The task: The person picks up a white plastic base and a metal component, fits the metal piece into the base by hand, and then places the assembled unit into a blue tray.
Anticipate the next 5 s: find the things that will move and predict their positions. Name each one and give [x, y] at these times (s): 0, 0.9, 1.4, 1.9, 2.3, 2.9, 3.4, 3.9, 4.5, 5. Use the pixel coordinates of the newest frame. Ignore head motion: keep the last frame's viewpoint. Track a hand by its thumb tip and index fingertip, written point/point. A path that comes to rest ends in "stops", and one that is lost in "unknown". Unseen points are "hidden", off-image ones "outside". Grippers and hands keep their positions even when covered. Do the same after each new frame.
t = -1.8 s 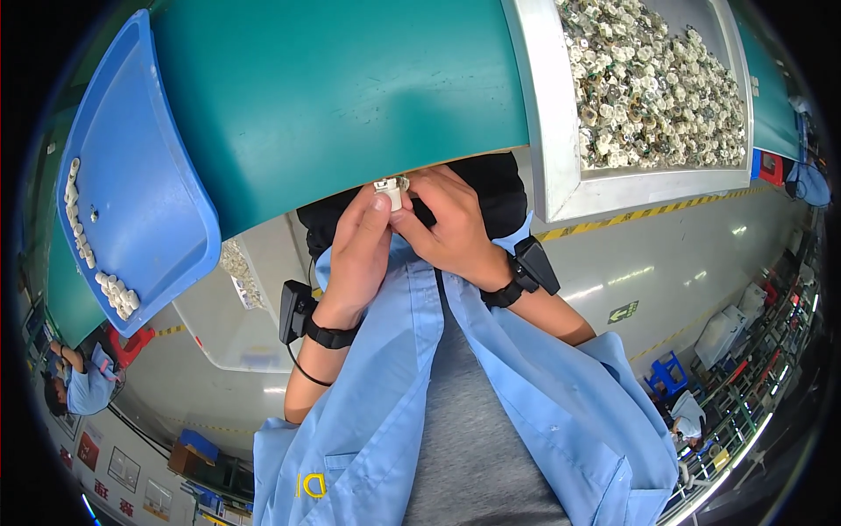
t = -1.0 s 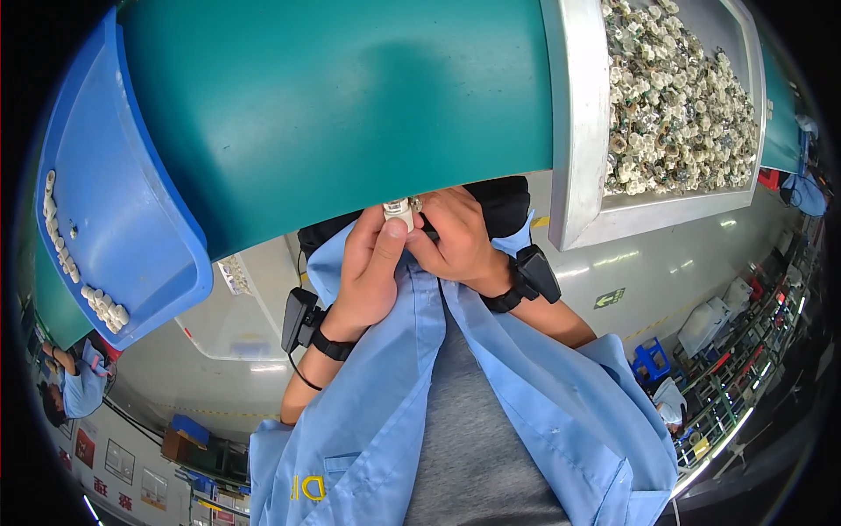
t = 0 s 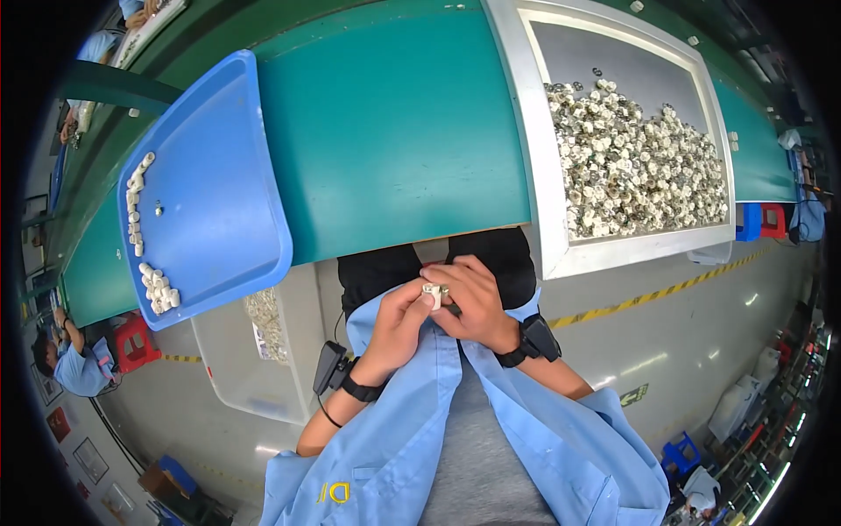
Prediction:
white plastic base with metal insert: [432, 295] [272, 7] [277, 10] outside outside outside outside outside hidden hidden
small metal and white component: hidden hidden hidden hidden [603, 209] [503, 269] [491, 260] [488, 264] [473, 266] [439, 261]
left hand: [429, 295]/[443, 294] [278, 10]/[268, 7] [273, 13]/outside [351, 136]/[369, 106] [502, 255]/[517, 229] [491, 279]/[501, 249] [482, 278]/[481, 251] [480, 282]/[478, 257] [463, 289]/[457, 264] [180, 291]/[170, 285]
right hand: [428, 301]/[430, 275] [631, 197]/[638, 180] [626, 199]/[632, 180] [642, 194]/[646, 180] [597, 215]/[609, 199] [505, 278]/[515, 259] [499, 272]/[507, 263] [502, 273]/[498, 246] [475, 275]/[466, 252] [445, 265]/[438, 252]

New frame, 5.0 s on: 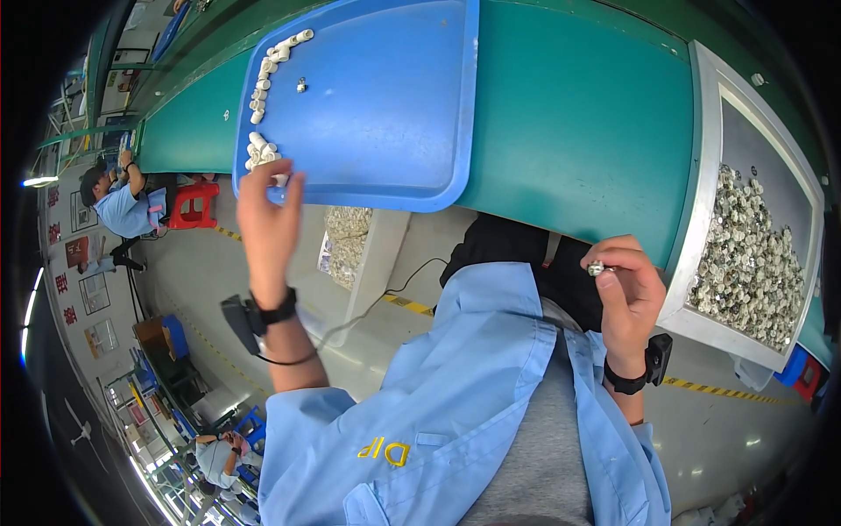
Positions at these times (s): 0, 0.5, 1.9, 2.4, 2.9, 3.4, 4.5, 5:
small metal and white component: [597, 268] [576, 261] [642, 329] [629, 338] [629, 350] [633, 354] [589, 312] [569, 250]
white plastic base: hidden [261, 179] [621, 327] [620, 335] [620, 348] [623, 352] [582, 317] [567, 260]
left hand: [300, 173]/[291, 163] [269, 179]/[257, 174] [624, 335]/[633, 302] [618, 340]/[626, 311] [616, 348]/[625, 318] [620, 360]/[632, 326] [580, 328]/[586, 300] [566, 258]/[569, 254]
right hand: [601, 274]/[599, 260] [585, 270]/[586, 251] [636, 336]/[655, 323] [634, 352]/[645, 335] [630, 354]/[643, 336] [631, 370]/[647, 348] [594, 325]/[602, 300] [564, 269]/[580, 247]

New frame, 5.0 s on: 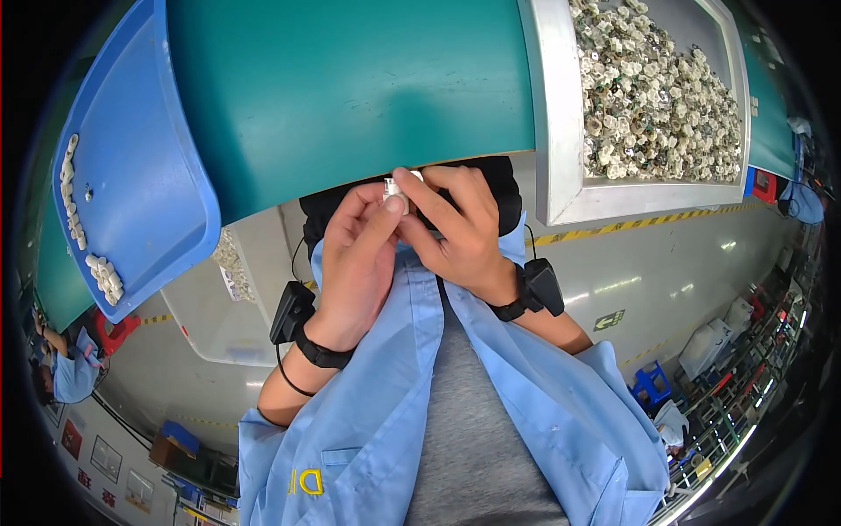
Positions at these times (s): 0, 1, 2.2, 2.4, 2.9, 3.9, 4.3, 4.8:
left hand: [393, 199]/[397, 189] [407, 203]/[419, 199] [408, 200]/[410, 218] [407, 200]/[412, 212] [405, 198]/[411, 196] [411, 204]/[419, 178] [405, 198]/[418, 175] [403, 201]/[420, 177]
right hand: [403, 209]/[403, 178] [410, 206]/[418, 185] [410, 213]/[417, 206] [410, 213]/[417, 206] [411, 212]/[418, 203] stops

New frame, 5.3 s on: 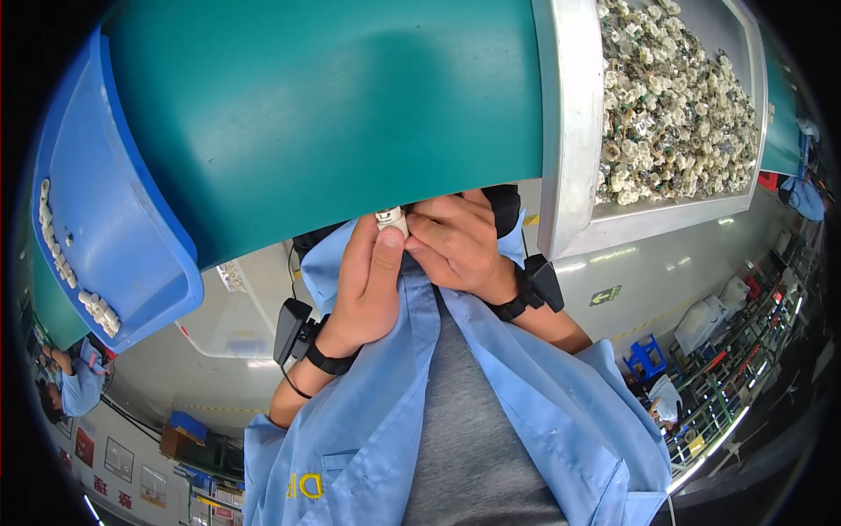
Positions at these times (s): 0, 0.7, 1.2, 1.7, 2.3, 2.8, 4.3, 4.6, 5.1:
small metal and white component: [389, 214] [407, 272] [429, 348] [589, 364] hidden hidden hidden hidden hidden
white plastic base: [392, 225] [402, 282] [425, 343] [525, 315] hidden hidden hidden hidden hidden
small metal and white component: hidden hidden hidden hidden hidden hidden [655, 182] [522, 350] [476, 356]
white plastic base: hidden hidden hidden hidden hidden hidden [67, 310] [322, 324] [409, 344]
left hand: [390, 230]/[409, 198] [413, 293]/[413, 271] [433, 355]/[433, 331] [395, 289]/[394, 259] [385, 200]/[358, 180] [377, 208]/[350, 193] [70, 303]/[67, 291] [336, 340]/[360, 326] [448, 348]/[461, 329]
right hand: [398, 237]/[408, 219] [410, 293]/[419, 271] [426, 344]/[425, 342] [537, 299]/[546, 249] unknown

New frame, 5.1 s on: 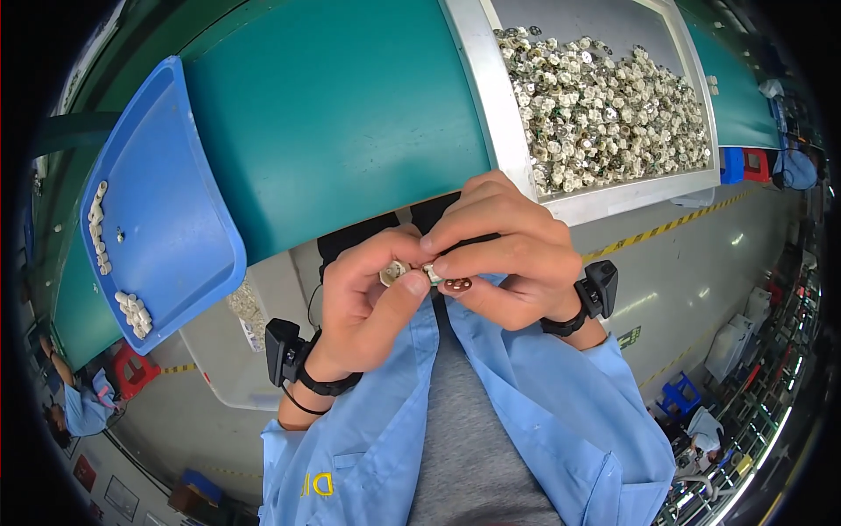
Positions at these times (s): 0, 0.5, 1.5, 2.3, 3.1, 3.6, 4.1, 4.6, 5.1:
small metal and white component: [440, 276] [449, 265] [443, 240] [408, 269] [427, 230] [424, 252] [432, 265] [432, 271] [416, 256]
white plastic base: [393, 274] [400, 282] [388, 250] [386, 246] [397, 241] [406, 258] [415, 273] [421, 280] [409, 269]
left hand: [420, 275]/[430, 264] [437, 276]/[438, 254] [406, 267]/[407, 229] [406, 247]/[374, 227] [405, 253]/[396, 211] [424, 269]/[409, 218] [429, 277]/[414, 227] [429, 274]/[411, 238] [417, 263]/[403, 230]
right hand: [447, 277]/[442, 271] [452, 268]/[457, 247] [445, 248]/[439, 220] [409, 266]/[410, 242] [434, 236]/[428, 214] [437, 258]/[424, 238] [442, 268]/[431, 248] [445, 285]/[432, 259] [433, 285]/[418, 248]

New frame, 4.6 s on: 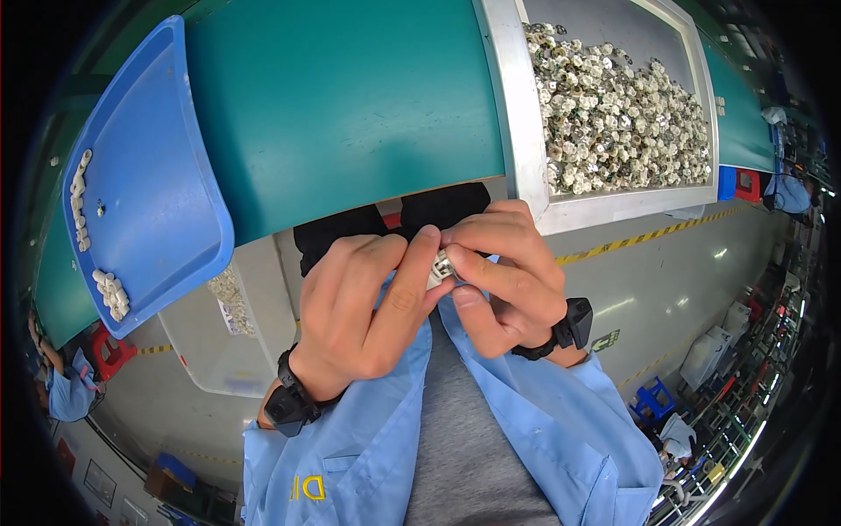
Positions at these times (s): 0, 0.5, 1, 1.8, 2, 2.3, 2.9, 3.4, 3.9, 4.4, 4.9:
small metal and white component: [444, 267] [426, 250] [396, 240] [387, 211] [388, 212] [390, 216] [390, 211] [392, 216] [395, 223] [399, 232] [393, 220]
white plastic base: [432, 276] [418, 263] [397, 254] [390, 223] [390, 222] [391, 225] [391, 220] [393, 226] [396, 232] [400, 239] [394, 232]
left hand: [438, 270]/[426, 230] [424, 256]/[415, 220] [395, 251]/[408, 248] [388, 226]/[401, 233] [391, 223]/[403, 223] [388, 223]/[404, 213] [389, 221]/[405, 210] [391, 224]/[405, 215] [395, 232]/[406, 217] [396, 239]/[409, 217] [389, 226]/[406, 210]
right hand: [455, 282]/[449, 255] [440, 281]/[431, 241] [398, 264]/[394, 226] [393, 234]/[410, 231] [392, 236]/[411, 238] [390, 235]/[407, 236] [391, 235]/[405, 237] [392, 239]/[413, 240] [395, 238]/[414, 238] [393, 245]/[418, 239] [396, 247]/[416, 246]

